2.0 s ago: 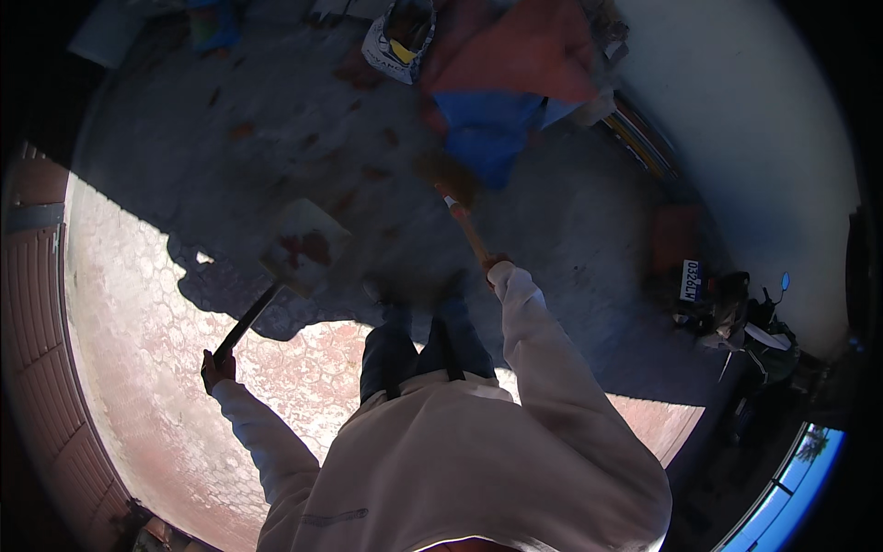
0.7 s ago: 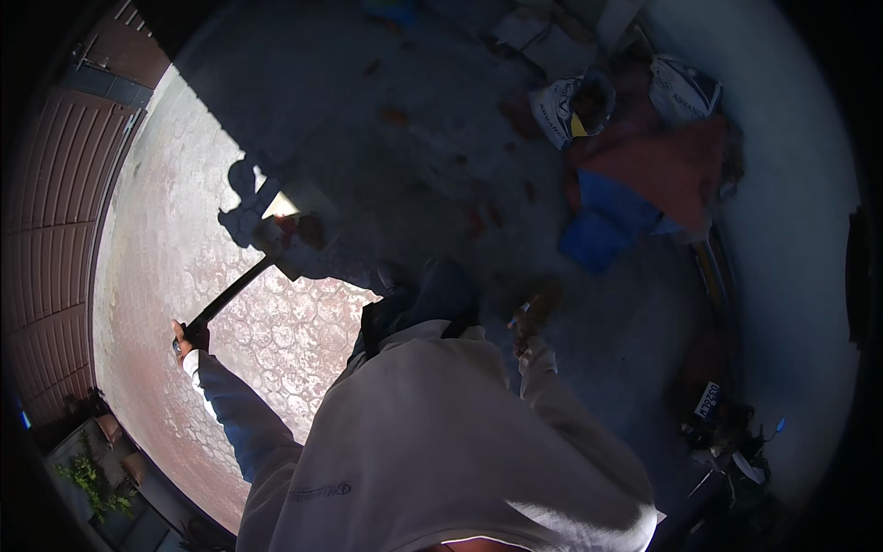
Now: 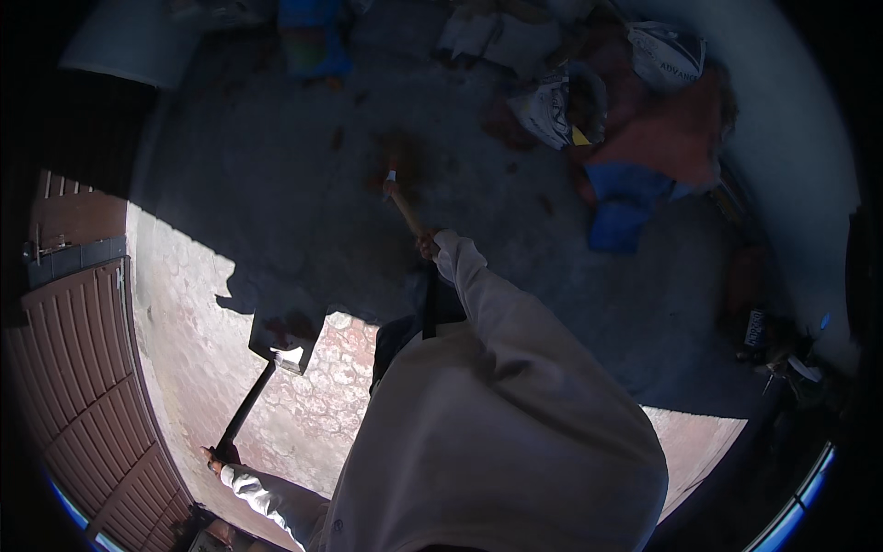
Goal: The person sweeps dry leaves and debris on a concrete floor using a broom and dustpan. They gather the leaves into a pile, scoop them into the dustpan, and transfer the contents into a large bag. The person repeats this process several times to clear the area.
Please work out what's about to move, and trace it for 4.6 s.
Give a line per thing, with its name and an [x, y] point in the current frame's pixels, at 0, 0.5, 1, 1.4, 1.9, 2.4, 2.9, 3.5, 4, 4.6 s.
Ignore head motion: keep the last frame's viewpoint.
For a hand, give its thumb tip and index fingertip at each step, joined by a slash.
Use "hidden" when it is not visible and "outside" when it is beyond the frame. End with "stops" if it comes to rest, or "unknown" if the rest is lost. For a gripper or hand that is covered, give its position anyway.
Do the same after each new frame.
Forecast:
wooden-handled broom: [395, 193] [458, 219] [570, 256] [498, 165] [451, 116] [438, 137] [360, 141] [310, 137] [231, 119] [177, 126]
dustpan with long black handle: [280, 348] [264, 243] [259, 204] [259, 223] [275, 229] [265, 236] [245, 231] [247, 197] [260, 163] [255, 161]
left hand: [210, 440]/[209, 441] [171, 317]/[173, 320] [148, 288]/[155, 297] [148, 292]/[150, 306] [167, 320]/[173, 330] [178, 333]/[180, 344] [189, 307]/[172, 315] [179, 248]/[187, 244] [199, 184]/[201, 187] [201, 165]/[207, 165]
right hand: [415, 229]/[413, 233] [502, 311]/[500, 303] [554, 292]/[552, 295] [477, 212]/[475, 214] [488, 184]/[483, 182] [452, 167]/[450, 172] [404, 191]/[403, 192] [342, 173]/[347, 173] [243, 161]/[254, 152] [150, 179]/[158, 184]

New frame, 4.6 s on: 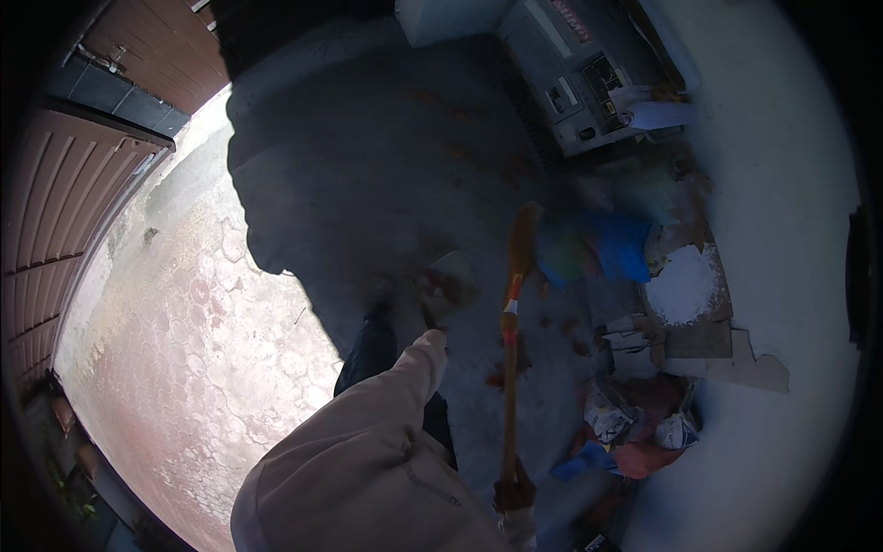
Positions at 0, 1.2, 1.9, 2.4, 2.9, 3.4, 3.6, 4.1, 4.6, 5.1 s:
wooden-handled broom: [509, 326] [340, 183] [353, 38] [442, 121] [457, 68] [469, 29] [472, 50] [479, 127] [508, 114] [497, 161]
left hand: [442, 315]/[445, 319] [372, 274]/[370, 276] [337, 80]/[333, 87] [418, 163]/[414, 168] [418, 125]/[415, 126] [454, 66]/[449, 67] [456, 74]/[451, 76] [431, 127]/[425, 131] [465, 119]/[458, 122] [449, 146]/[442, 147]
right hand: [517, 473]/[506, 465] [424, 350]/[407, 329] [405, 339]/[404, 332] [373, 362]/[383, 358] [386, 338]/[385, 334] [320, 292]/[327, 294] [324, 283]/[335, 285] [322, 274]/[329, 279] [312, 245]/[318, 254] [289, 261]/[293, 267]

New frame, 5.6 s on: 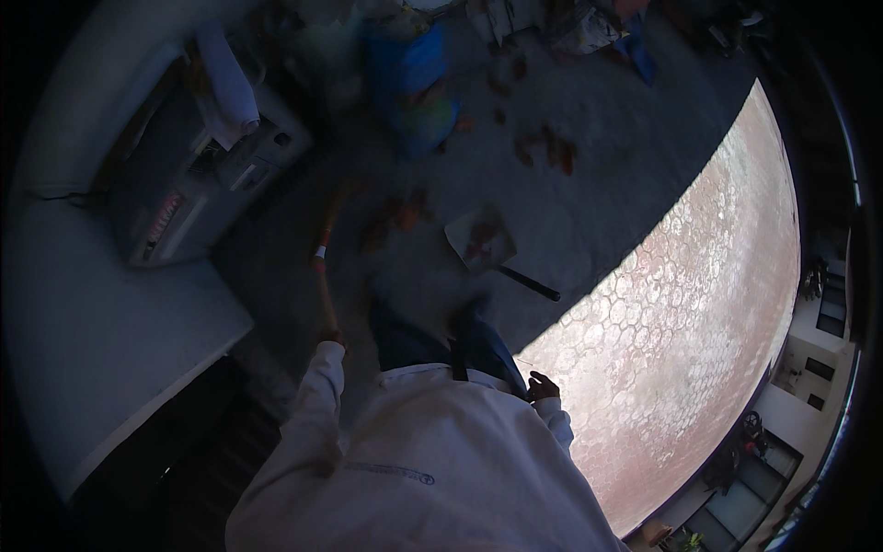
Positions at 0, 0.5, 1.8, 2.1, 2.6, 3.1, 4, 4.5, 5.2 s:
wooden-handled broom: [319, 266] [367, 269] [369, 266] [349, 281] [341, 273] [333, 311] [454, 252] [513, 198] [474, 252]
dustpan with long black handle: [486, 248] [486, 248] [486, 248] [486, 248] [486, 248] [486, 248] [486, 246] [561, 238] [626, 207]
left hand: [339, 327]/[343, 332] [369, 345]/[372, 351] [382, 342]/[383, 351] [354, 351]/[361, 361] [350, 371]/[356, 379] [356, 364]/[362, 369] [463, 292]/[463, 301] [511, 264]/[506, 270] [495, 297]/[499, 302]
right hand: [529, 380]/[530, 373] [571, 384]/[569, 382] [560, 378]/[558, 376] [552, 360]/[550, 356] [553, 354]/[551, 351] [553, 368]/[552, 363] [531, 292]/[530, 288] [620, 283]/[613, 284] [698, 237]/[696, 242]

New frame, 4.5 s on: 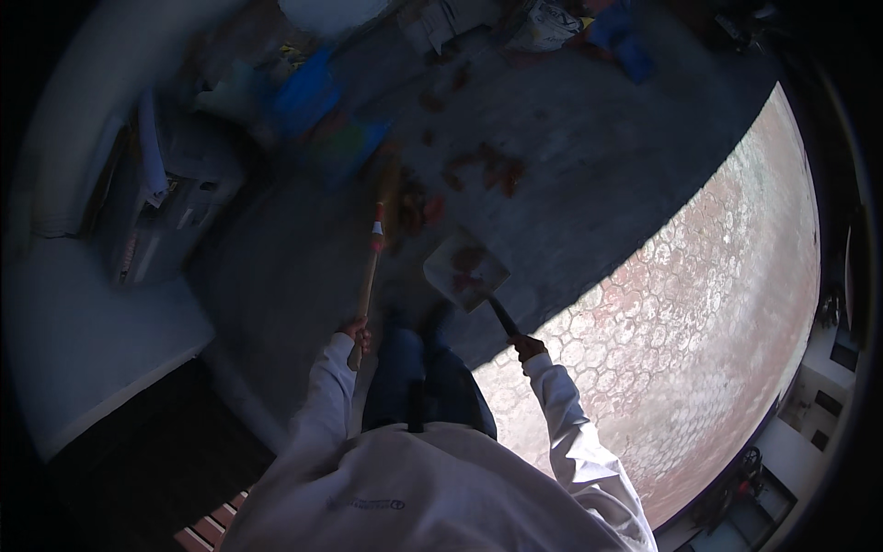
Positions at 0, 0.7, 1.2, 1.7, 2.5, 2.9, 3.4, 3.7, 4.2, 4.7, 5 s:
wooden-handled broom: [377, 244] [349, 297] [396, 242] [455, 180] [490, 219] [518, 143] [488, 264] [527, 280] [571, 144] [571, 137] [606, 130]
dustpan with long black handle: [473, 277] [559, 238] [588, 192] [601, 159] [646, 200] [649, 228] [649, 220] [655, 190] [670, 163] [686, 202] [683, 232]
pile of dry leaves: [487, 168] [487, 168] [487, 168] [487, 168] [471, 183] [477, 131] [464, 130] stops
left hand: [364, 318]/[363, 322] [362, 346]/[365, 350] [438, 257]/[440, 260] [495, 241]/[490, 243] [531, 235]/[536, 241] [526, 183]/[533, 193] [514, 322]/[522, 331] [539, 299]/[544, 302] [577, 167]/[581, 167] [586, 196]/[584, 206] [604, 177]/[597, 183]
right hand: [518, 344]/[509, 343] [644, 291]/[641, 298] [683, 252]/[680, 258] [696, 207]/[694, 213] [729, 257]/[725, 261] [724, 285]/[718, 290] [730, 265]/[725, 270] [733, 230]/[729, 232] [743, 215]/[740, 218] [744, 272]/[738, 273] [736, 310]/[730, 309]

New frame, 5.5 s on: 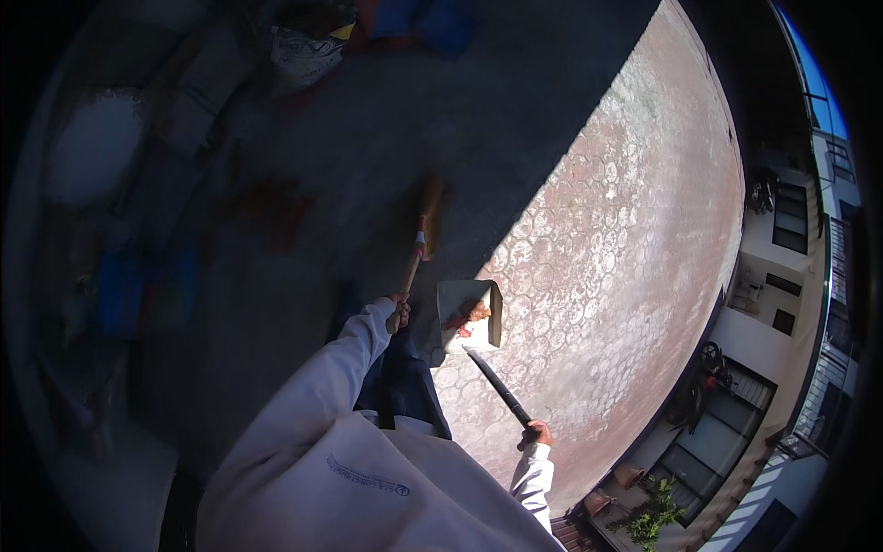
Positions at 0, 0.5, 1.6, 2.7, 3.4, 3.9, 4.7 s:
wooden-handled broom: [418, 248] [287, 248] [341, 261] [325, 281] [225, 271] [228, 310] [202, 264]
dustpan with long black handle: [469, 326] [466, 314] [481, 340] [469, 311] [367, 179] [314, 148] [273, 158]
pile of dry leaves: [268, 210] [268, 210] [268, 210] [268, 210] [268, 210] [268, 210] [226, 218]
left hand: [406, 293]/[401, 301] [280, 326]/[281, 335] [333, 308]/[332, 320] [326, 331]/[326, 335] [255, 354]/[260, 349] [303, 371]/[307, 365] [251, 274]/[254, 276]
right hand: [537, 427]/[531, 424] [526, 424]/[520, 421] [539, 433]/[533, 430] [556, 391]/[547, 392] [498, 224]/[496, 230] [395, 132]/[399, 136] [319, 125]/[326, 130]

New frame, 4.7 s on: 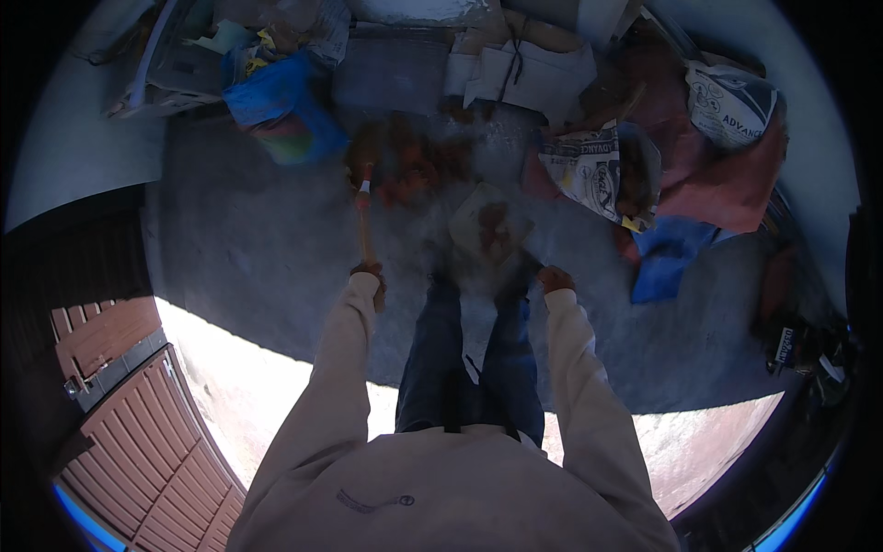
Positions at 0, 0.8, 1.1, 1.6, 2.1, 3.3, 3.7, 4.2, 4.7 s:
wooden-handled broom: [363, 201] [451, 231] [393, 239] [441, 232] [437, 264] [444, 200] [464, 139] [452, 159] [429, 210]
dustpan with long black handle: [497, 235] [506, 221] [495, 223] [505, 226] [508, 233] [528, 232] [525, 236] [512, 238] [512, 240]
pile of dry leaves: [410, 166] [492, 151] [482, 155] [497, 161] [536, 185] [532, 186] [527, 188] [513, 208] [526, 222]
left hand: [380, 267]/[379, 267] [437, 340]/[436, 333] [381, 369]/[386, 360] [432, 318]/[431, 315] [395, 388]/[399, 378] [404, 317]/[395, 300] [396, 227]/[390, 210] [365, 214]/[367, 198] [326, 275]/[329, 259]
right hand: [543, 276]/[539, 279] [546, 244]/[542, 248] [537, 265]/[535, 269] [520, 284]/[527, 271] [521, 286]/[522, 275] [531, 294]/[534, 285] [519, 318]/[525, 312] [504, 299]/[509, 295] [501, 299]/[510, 299]

